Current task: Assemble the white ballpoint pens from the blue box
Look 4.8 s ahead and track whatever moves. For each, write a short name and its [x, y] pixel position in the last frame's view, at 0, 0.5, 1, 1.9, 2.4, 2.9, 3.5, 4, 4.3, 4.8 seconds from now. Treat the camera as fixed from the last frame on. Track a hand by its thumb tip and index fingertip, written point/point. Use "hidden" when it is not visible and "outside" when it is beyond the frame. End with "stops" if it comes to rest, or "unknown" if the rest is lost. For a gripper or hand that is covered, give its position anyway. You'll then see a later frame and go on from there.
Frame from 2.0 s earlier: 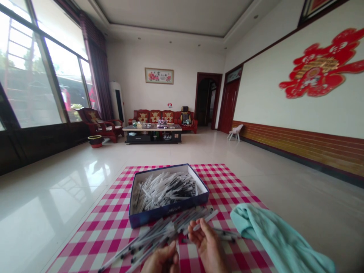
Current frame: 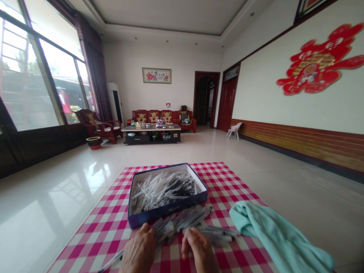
translucent white ballpoint pen: hidden [181, 235] [189, 228] stops
left hand: [151, 235]/[155, 238] [178, 244]/[181, 235] [172, 245]/[177, 243] [174, 242]/[174, 245] [172, 241]/[174, 241] [171, 241]/[173, 242] [172, 242]/[173, 246] [174, 242]/[174, 245] [168, 233]/[166, 251] [169, 232]/[168, 243]
right hand: [188, 228]/[185, 248] [184, 231]/[178, 231] [188, 227]/[184, 229] [185, 229]/[182, 232] [184, 231]/[182, 232] [185, 231]/[182, 232] [185, 231]/[182, 232] [185, 231]/[183, 232] [187, 229]/[186, 229] [189, 228]/[187, 227]

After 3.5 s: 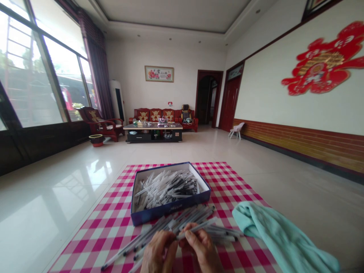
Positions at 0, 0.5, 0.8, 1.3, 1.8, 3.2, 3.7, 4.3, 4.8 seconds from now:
translucent white ballpoint pen: [196, 228] [196, 229] [193, 229] [195, 229] [196, 229] [206, 225] [196, 225] [182, 227] [190, 227]
left hand: [175, 241]/[176, 244] [177, 240]/[177, 243] [171, 232]/[169, 249] [172, 231]/[171, 241] [163, 201]/[164, 199] [147, 233]/[148, 238] [144, 196]/[144, 197] [183, 212]/[182, 207] [172, 223]/[167, 221]
right hand: [188, 230]/[185, 231] [188, 230]/[186, 231] [190, 228]/[189, 228] [192, 227]/[190, 226] [190, 228]/[189, 228] [197, 222]/[195, 220] [190, 227]/[186, 227] [177, 250]/[174, 251] [187, 233]/[182, 224]

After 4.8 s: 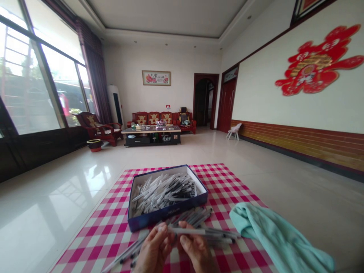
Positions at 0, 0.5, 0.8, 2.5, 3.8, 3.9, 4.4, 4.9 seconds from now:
left hand: [169, 227]/[164, 225] [178, 243]/[179, 238] [178, 241]/[179, 248] unknown
right hand: [183, 236]/[179, 227] [185, 231]/[181, 237] [185, 230]/[182, 235] [192, 229]/[185, 235] [194, 227]/[186, 226] [191, 228]/[180, 225] [188, 231]/[180, 227] [193, 227]/[179, 227]

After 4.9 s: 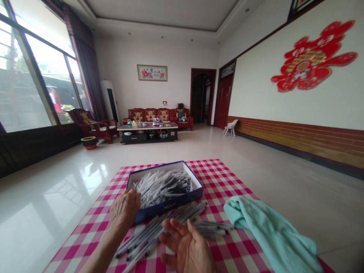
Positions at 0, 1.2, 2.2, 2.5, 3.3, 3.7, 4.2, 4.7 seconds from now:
translucent white ballpoint pen: hidden hidden [181, 223] [186, 220] [187, 221] stops
left hand: [140, 192]/[138, 199] [143, 249]/[147, 246] [169, 229]/[170, 231] [169, 232]/[174, 231] [172, 227]/[177, 229] [172, 229]/[175, 239] [170, 224]/[168, 242] [174, 226]/[177, 228]
right hand: [188, 220]/[174, 221] [188, 219]/[186, 229] [188, 218]/[186, 215] [183, 223]/[182, 220] [186, 218]/[184, 219] [184, 220]/[183, 223] [182, 223]/[180, 224] [185, 221]/[183, 219]

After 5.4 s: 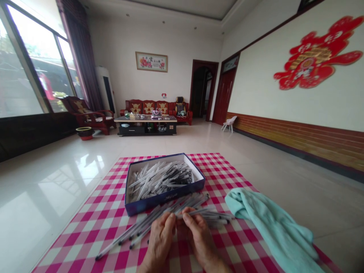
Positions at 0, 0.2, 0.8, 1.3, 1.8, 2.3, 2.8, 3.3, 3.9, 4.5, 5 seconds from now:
translucent white ballpoint pen: [192, 213] [193, 213] [192, 215] [193, 214] [194, 213] [194, 213] [194, 213] [194, 213] [196, 213] [197, 212] [201, 211]
left hand: [174, 213]/[173, 230] [174, 211]/[174, 229] [173, 210]/[172, 227] [174, 212]/[174, 226] [175, 214]/[177, 219] [173, 210]/[173, 227] [174, 211]/[173, 229] [174, 212]/[173, 226] [156, 200]/[156, 197] [166, 209]/[168, 207] [165, 210]/[166, 217]
right hand: [185, 213]/[184, 212] [186, 213]/[185, 211] [185, 214]/[184, 213] [186, 214]/[185, 212] [187, 213]/[186, 211] [187, 212]/[186, 211] [186, 213]/[186, 212] [187, 213]/[186, 212] [188, 211]/[187, 209] [189, 211]/[187, 210] [192, 210]/[191, 208]

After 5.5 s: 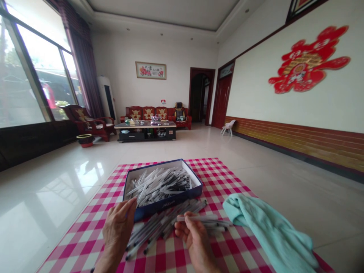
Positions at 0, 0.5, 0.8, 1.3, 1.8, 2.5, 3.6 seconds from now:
translucent white ballpoint pen: [197, 218] [187, 218] [169, 229] [189, 221] [187, 222] [188, 222] [191, 216]
left hand: [135, 204]/[137, 200] [160, 209]/[161, 203] [162, 207]/[162, 201] [172, 218]/[173, 226] [172, 228]/[175, 233] [174, 229]/[177, 235] [184, 225]/[186, 245]
right hand: [188, 216]/[187, 213] [181, 223]/[176, 228] [170, 237]/[164, 242] [184, 219]/[179, 218] [186, 217]/[181, 226] unknown

